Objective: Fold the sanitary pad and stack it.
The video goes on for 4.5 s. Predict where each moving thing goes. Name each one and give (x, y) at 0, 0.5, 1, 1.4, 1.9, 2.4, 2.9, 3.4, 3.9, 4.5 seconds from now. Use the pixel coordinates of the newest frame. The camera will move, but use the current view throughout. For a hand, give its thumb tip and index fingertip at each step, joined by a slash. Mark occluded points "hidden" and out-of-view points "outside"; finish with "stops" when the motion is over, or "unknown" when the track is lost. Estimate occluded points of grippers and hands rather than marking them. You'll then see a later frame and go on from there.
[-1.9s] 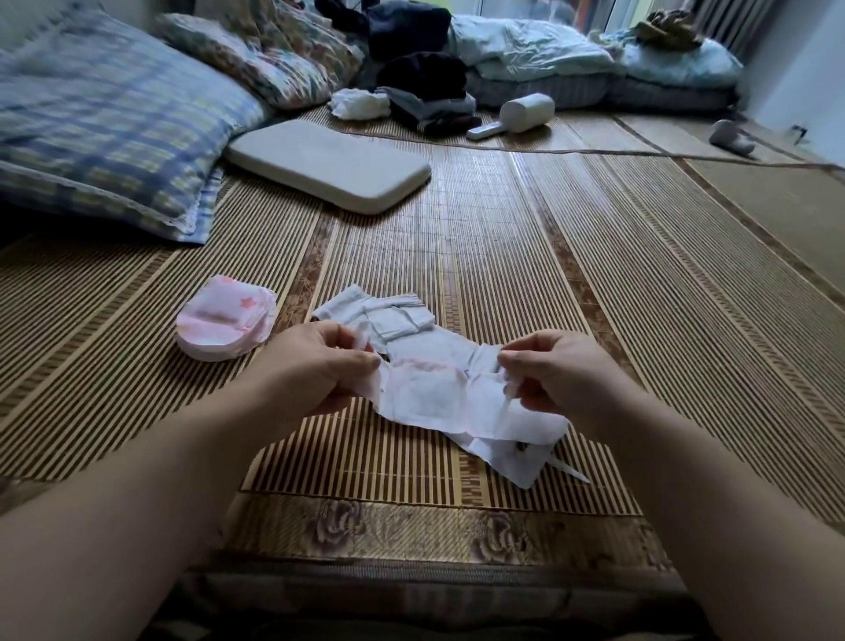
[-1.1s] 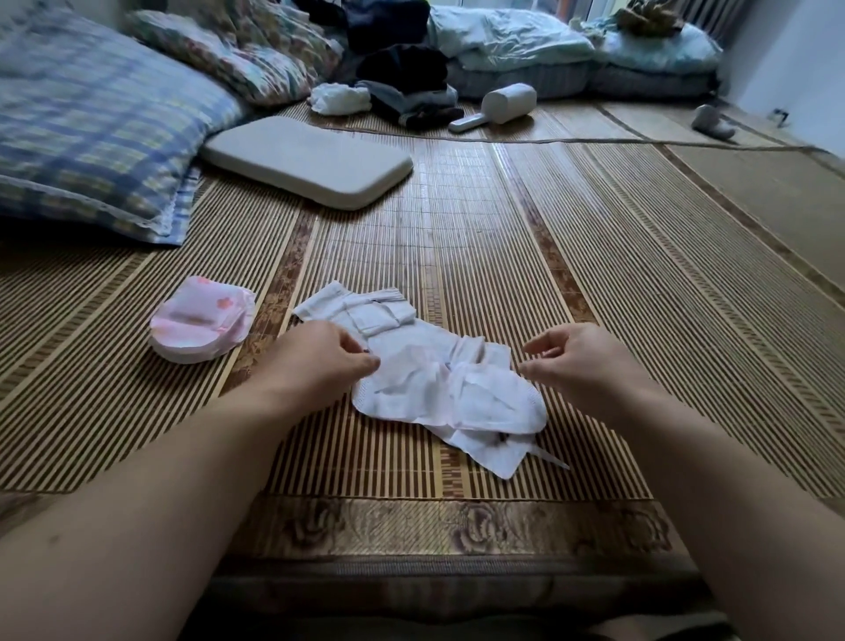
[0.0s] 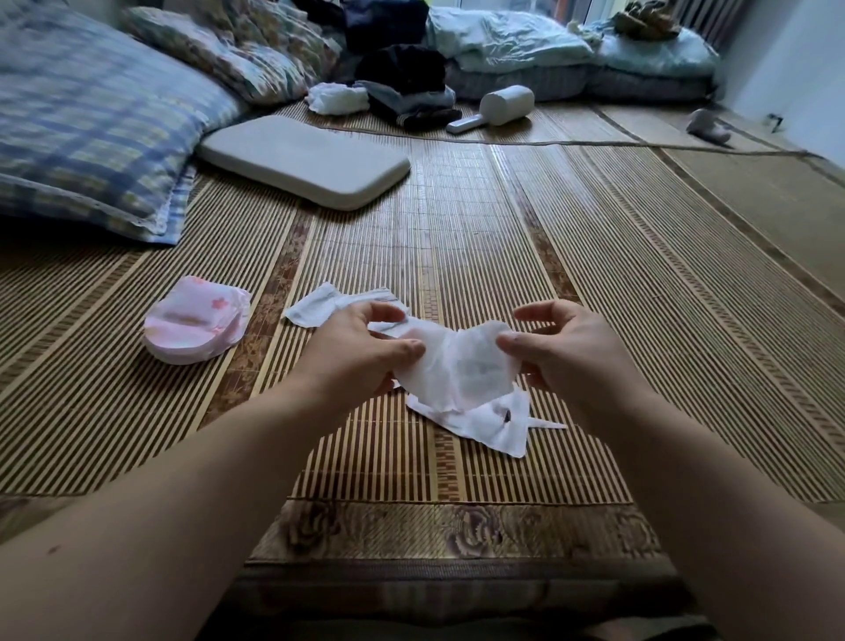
pink and white sanitary pad: (453, 366) (433, 368) (431, 363) (303, 287) (200, 303) (204, 303) (195, 302) stops
blue patterned and white sanitary pad: (478, 418) (478, 418) (478, 418) (478, 418) (478, 418) (478, 418) (478, 418) (470, 389) (495, 350) (537, 360)
left hand: (421, 343)/(412, 316) (429, 349)/(434, 346) (441, 354)/(431, 362) (285, 294)/(288, 284) (200, 332)/(208, 322) (188, 292)/(201, 312) (442, 385)/(446, 338) (468, 401)/(474, 387) (503, 415)/(483, 280) (447, 410)/(450, 407)
right hand: (496, 336)/(510, 313) (440, 342)/(444, 311) (443, 357)/(429, 322) (451, 425)/(473, 362) (448, 422)/(472, 357) (449, 421)/(474, 355) (465, 398)/(490, 386) (485, 421)/(514, 427) (527, 329)/(541, 326) (648, 270)/(640, 288)

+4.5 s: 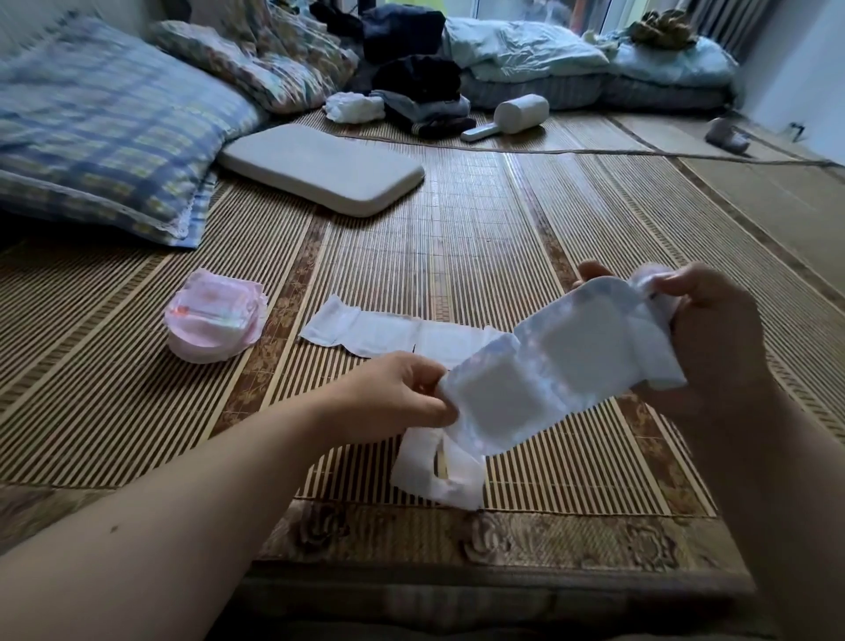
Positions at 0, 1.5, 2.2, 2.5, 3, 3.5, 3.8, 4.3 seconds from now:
blue patterned and white sanitary pad: (548, 367) (436, 397) (450, 398) (452, 397) (453, 400) (441, 391) (437, 398) (350, 287)
left hand: (457, 416)/(460, 412) (384, 348)/(382, 357) (386, 388)/(366, 389) (385, 384)/(372, 382) (402, 383)/(392, 386) (432, 357)/(432, 365) (429, 363)/(435, 370) (328, 307)/(331, 289)
right hand: (661, 281)/(653, 298) (488, 357)/(476, 368) (503, 394)/(532, 392) (498, 398)/(523, 411) (505, 377)/(526, 352) (434, 374)/(441, 373) (414, 380)/(415, 373) (447, 392)/(461, 328)

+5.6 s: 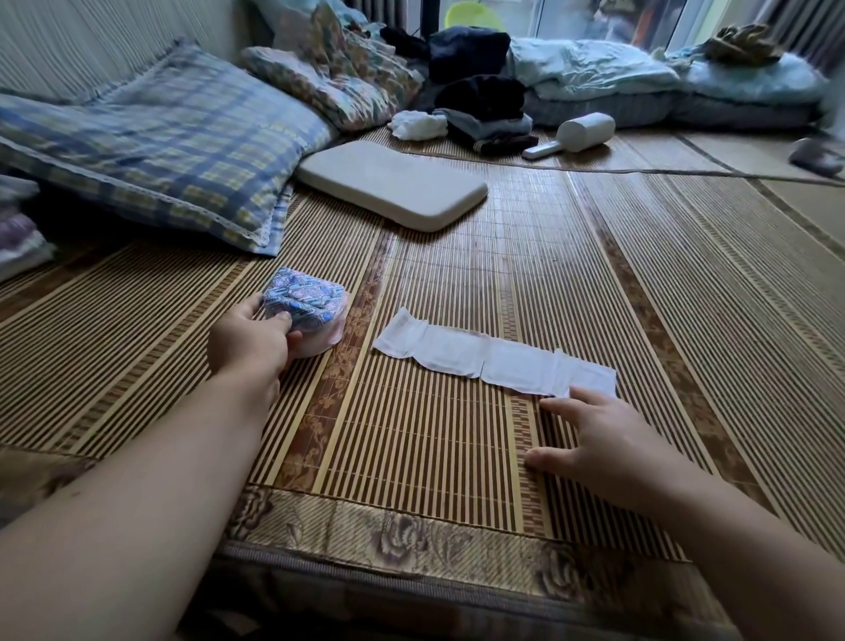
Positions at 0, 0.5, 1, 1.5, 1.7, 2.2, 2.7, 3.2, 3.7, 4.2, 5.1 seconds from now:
pink and white sanitary pad: (486, 358) (486, 358) (527, 395) (555, 416) (556, 417) (551, 419) (532, 422) (538, 422) (536, 421) (540, 404) (510, 390)
left hand: (282, 314)/(260, 292) (311, 291)/(284, 263) (460, 380)/(443, 347) (452, 359)/(419, 348) (466, 363)/(436, 372) (452, 372)/(457, 348) (461, 378)/(463, 349) (518, 351)/(509, 361) (472, 405)/(445, 410) (497, 381)/(481, 355) (515, 376)/(517, 385)
right hand: (515, 451)/(536, 389) (517, 432)/(541, 371) (557, 434)/(565, 409) (677, 454)/(705, 430) (673, 457)/(696, 467) (693, 394)/(705, 385) (558, 372)/(557, 396) (582, 376)/(565, 393) (582, 420)/(609, 448) (580, 383)/(598, 350) (502, 400)/(495, 400)

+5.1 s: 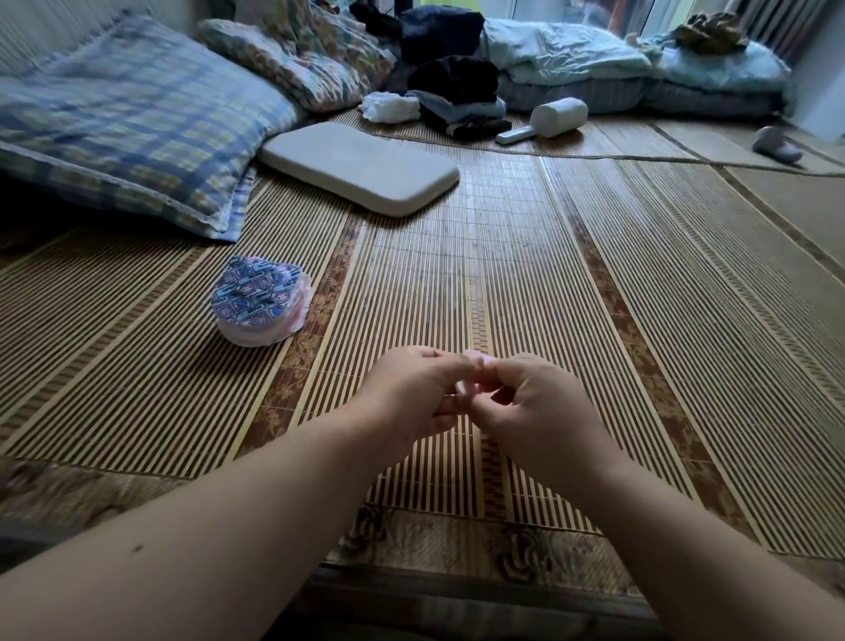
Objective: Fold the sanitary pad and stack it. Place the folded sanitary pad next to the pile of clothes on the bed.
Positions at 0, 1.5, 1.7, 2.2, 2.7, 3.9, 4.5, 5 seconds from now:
pink and white sanitary pad: (473, 377) (254, 284) (254, 284) (259, 287) (266, 283) hidden hidden hidden
stack of folded pink pads: (260, 319) (260, 319) (260, 319) (260, 319) (273, 302) (427, 374) stops
left hand: (477, 362)/(480, 372) (245, 310)/(249, 301) (241, 300)/(231, 297) (232, 285)/(199, 281) (244, 271)/(250, 271) (432, 416)/(394, 281) (428, 429)/(400, 300) (425, 424)/(404, 304)
right hand: (463, 387)/(457, 386) (489, 379)/(484, 382) (489, 379)/(484, 381) (467, 343)/(469, 297) (257, 274)/(286, 294) (407, 402)/(392, 312) (424, 438)/(434, 337) (411, 432)/(425, 342)

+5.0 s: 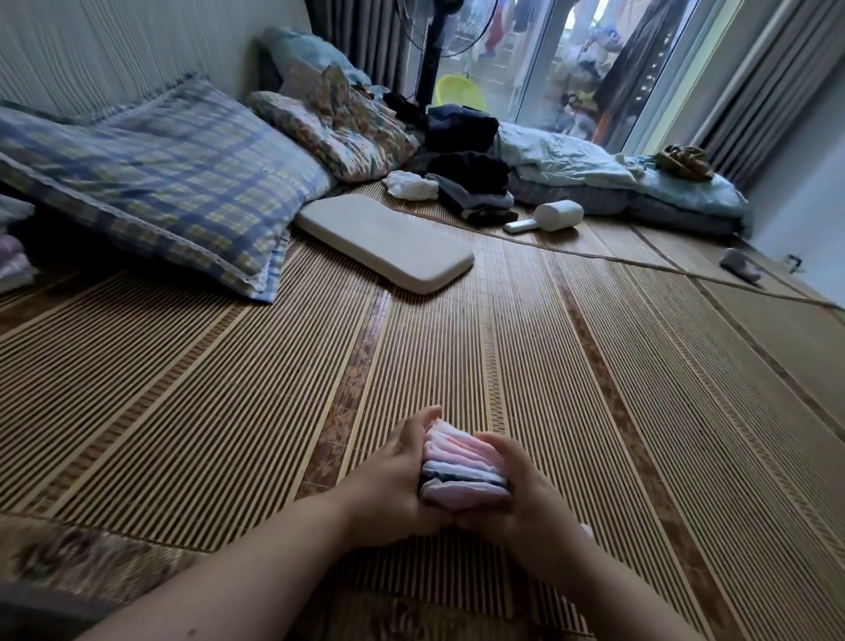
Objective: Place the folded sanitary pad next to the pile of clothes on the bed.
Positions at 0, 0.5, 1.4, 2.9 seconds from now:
stack of folded pink pads: (463, 467) (510, 445) (398, 355) (88, 225)
left hand: (459, 515)/(444, 395) (489, 426)/(453, 361) (369, 350)/(393, 334) (55, 228)/(71, 201)
right hand: (451, 524)/(468, 437) (517, 447)/(543, 399) (402, 361)/(393, 346) (74, 214)/(76, 195)

